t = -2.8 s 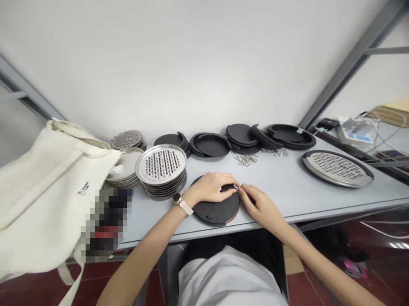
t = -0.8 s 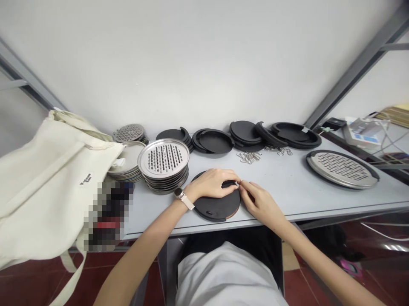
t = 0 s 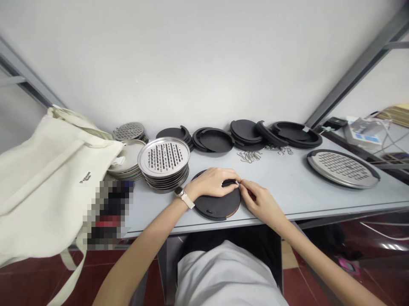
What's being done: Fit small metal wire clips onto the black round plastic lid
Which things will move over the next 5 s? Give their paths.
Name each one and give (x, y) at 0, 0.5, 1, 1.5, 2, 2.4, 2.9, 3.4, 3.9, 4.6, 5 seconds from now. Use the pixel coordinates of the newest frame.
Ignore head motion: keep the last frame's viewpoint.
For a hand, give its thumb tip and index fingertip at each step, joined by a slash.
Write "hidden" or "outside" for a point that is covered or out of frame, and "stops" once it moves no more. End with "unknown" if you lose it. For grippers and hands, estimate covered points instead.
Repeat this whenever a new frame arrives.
left hand: (236, 185)/(242, 183) (236, 186)/(242, 183) (237, 186)/(242, 183) (237, 186)/(242, 180) (239, 188)/(241, 181) (239, 187)/(240, 181) (236, 190)/(225, 189) (230, 188)/(221, 186) (234, 194)/(224, 192) stops
right hand: (240, 188)/(239, 193) (241, 188)/(238, 193) (241, 188)/(238, 192) (244, 186)/(247, 195) (242, 188)/(246, 195) (242, 188)/(248, 195) (246, 184)/(250, 189) (241, 186)/(249, 192) (241, 188)/(247, 194) (242, 188)/(244, 189) (241, 186)/(236, 185)

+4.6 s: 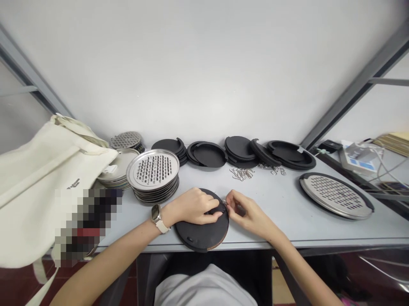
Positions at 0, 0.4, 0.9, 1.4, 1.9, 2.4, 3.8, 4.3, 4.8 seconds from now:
small metal wire clip: (225, 202) (223, 205) (223, 205) (225, 207) stops
right hand: (228, 208)/(230, 209) (227, 206)/(222, 204) (226, 207)/(223, 205) (229, 211)/(223, 205) (232, 214)/(221, 206) (232, 217)/(221, 207) (231, 223)/(224, 208) stops

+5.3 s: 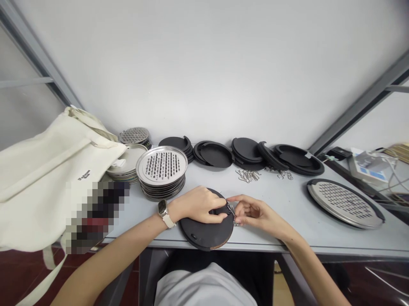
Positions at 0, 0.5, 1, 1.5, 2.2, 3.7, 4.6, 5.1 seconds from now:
right hand: (237, 220)/(228, 202) (237, 220)/(228, 205) (237, 220)/(228, 206) (237, 222)/(227, 206) (235, 222)/(230, 210) (236, 216)/(229, 210) (238, 217)/(228, 211) (237, 209)/(240, 211)

